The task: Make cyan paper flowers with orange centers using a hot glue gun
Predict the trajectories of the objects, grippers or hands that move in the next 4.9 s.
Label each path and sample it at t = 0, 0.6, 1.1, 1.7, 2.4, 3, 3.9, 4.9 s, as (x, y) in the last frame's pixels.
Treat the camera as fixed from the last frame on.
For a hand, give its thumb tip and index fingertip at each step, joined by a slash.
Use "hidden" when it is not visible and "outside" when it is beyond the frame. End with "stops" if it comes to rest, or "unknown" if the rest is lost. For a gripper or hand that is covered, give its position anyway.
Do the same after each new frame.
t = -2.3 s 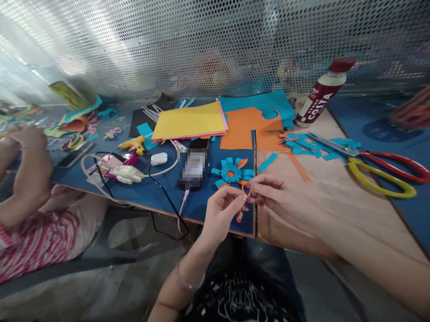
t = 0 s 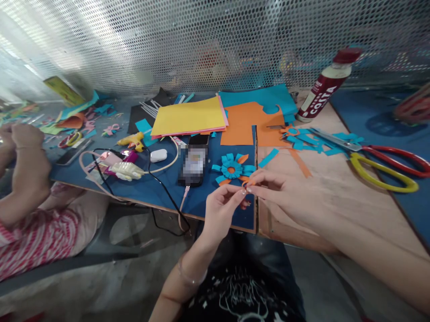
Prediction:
thin orange paper strip: (245, 186) (249, 189) (254, 182) (253, 185) (246, 183) (246, 188) (247, 188) (227, 174)
left hand: (244, 190)/(246, 193) (251, 196)/(245, 201) (245, 188)/(249, 194) (247, 189)/(248, 195) (244, 189)/(242, 197) (246, 191)/(245, 199) (249, 192)/(249, 196) (225, 183)/(227, 189)
right hand: (249, 187)/(250, 190) (247, 193)/(245, 194) (248, 185)/(252, 188) (248, 187)/(250, 189) (247, 189)/(243, 187) (245, 189)/(247, 192) (248, 186)/(251, 193) (253, 178)/(253, 190)

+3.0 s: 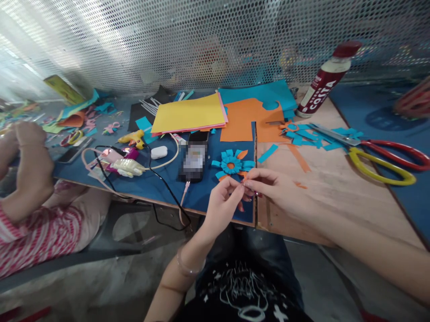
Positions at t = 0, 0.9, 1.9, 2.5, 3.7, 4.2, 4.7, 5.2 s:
thin orange paper strip: (245, 182) (246, 182) (227, 169) (241, 177) (245, 183) (248, 181) (247, 180) (249, 189)
left hand: (245, 185)/(244, 193) (248, 186)/(248, 190) (225, 178)/(227, 183) (241, 187)/(242, 195) (246, 191)/(246, 197) (247, 181)/(249, 181) (247, 187)/(241, 191) (246, 194)/(241, 197)
right hand: (244, 182)/(246, 186) (247, 180)/(250, 187) (252, 172)/(252, 184) (250, 175)/(241, 173) (248, 184)/(246, 185) (247, 185)/(248, 191) (254, 175)/(251, 187) (254, 186)/(253, 190)

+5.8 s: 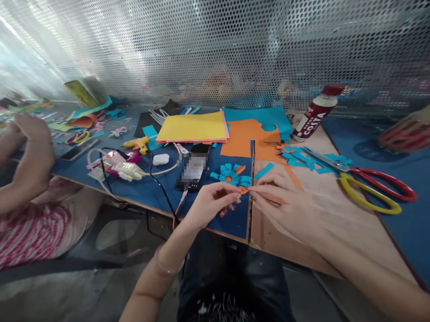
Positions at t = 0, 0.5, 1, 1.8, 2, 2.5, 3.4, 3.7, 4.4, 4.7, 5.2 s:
thin orange paper strip: (245, 191) (266, 171) (274, 171) (254, 182) (255, 181) (254, 190) (258, 183) (259, 179) stops
left hand: (240, 194)/(239, 194) (258, 178)/(257, 179) (260, 179)/(264, 180) (250, 185)/(251, 187) (250, 185)/(251, 187) (249, 192)/(250, 191) (254, 186)/(254, 184) (258, 184)/(258, 177) (258, 181)/(258, 177) (257, 181)/(260, 173) (258, 181)/(258, 176)
right hand: (254, 192)/(248, 193) (279, 174)/(268, 166) (285, 175)/(275, 169) (264, 186)/(257, 181) (262, 188)/(256, 185) (259, 192)/(256, 195) (261, 184)/(258, 188) (262, 180)/(260, 187) (265, 179)/(263, 186) stops

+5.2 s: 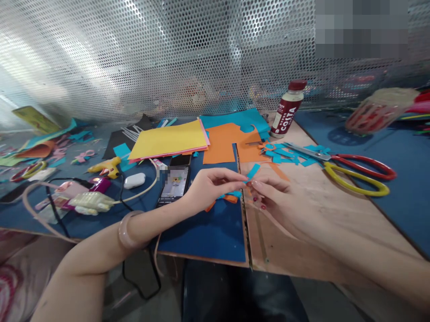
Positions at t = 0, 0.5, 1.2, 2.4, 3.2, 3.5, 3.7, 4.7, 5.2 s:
thin orange paper strip: (249, 183) (250, 183) (251, 186) (247, 192) (246, 186) (246, 189) (247, 188) (243, 190) (243, 191)
left hand: (246, 187)/(245, 181) (246, 186)/(248, 180) (247, 189)/(250, 181) (245, 193)/(249, 190) (246, 188)/(244, 183) stops
right hand: (253, 183)/(255, 193) (256, 180)/(254, 190) (253, 192)/(251, 188) (255, 194)/(250, 196) (254, 186)/(251, 185) (251, 188)/(251, 190) (249, 188)/(251, 192) (245, 188)/(248, 193) (244, 188)/(246, 193)

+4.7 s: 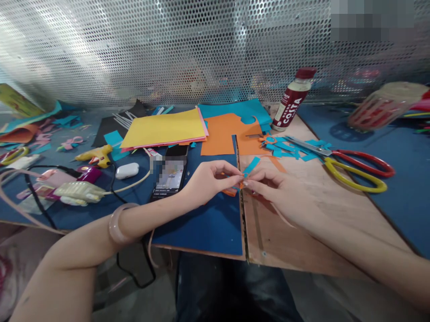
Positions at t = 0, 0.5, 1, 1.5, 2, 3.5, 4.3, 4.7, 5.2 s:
left hand: (246, 179)/(241, 179) (246, 180)/(242, 180) (244, 185)/(242, 177) (241, 186)/(241, 157) (247, 180)/(245, 178) (249, 194)/(244, 193) (245, 195)/(243, 194) (244, 194)/(242, 193) (247, 188)/(244, 189)
right hand: (245, 182)/(247, 187) (244, 181)/(246, 187) (244, 179)/(248, 186) (243, 181)/(245, 186) (247, 177)/(248, 184) (247, 182)/(243, 179) (247, 183)/(240, 177) (246, 181)/(240, 181) (253, 179)/(246, 170)

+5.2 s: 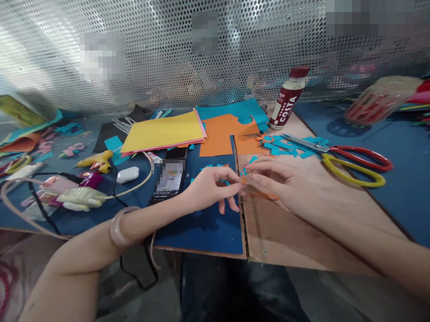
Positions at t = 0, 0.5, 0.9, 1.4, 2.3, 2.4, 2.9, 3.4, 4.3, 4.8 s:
thin orange paper strip: (243, 180) (244, 180) (244, 180) (244, 183) (243, 186) (243, 186) (242, 179) (243, 180) (240, 177) (232, 196)
left hand: (244, 187)/(242, 188) (246, 189)/(241, 191) (244, 189)/(239, 190) (244, 188)/(237, 189) (243, 194)/(239, 193) (243, 194)/(239, 193) (245, 190)/(237, 190) (246, 189)/(238, 190) (241, 178)/(237, 180) (231, 194)/(232, 187)
right hand: (250, 178)/(243, 170) (251, 175)/(244, 170) (250, 175)/(244, 174) (247, 177)/(240, 169) (242, 181)/(238, 182) (241, 180)/(239, 183) (241, 182)/(236, 171) (245, 176)/(237, 176) (239, 179)/(243, 185) (229, 198)/(233, 202)

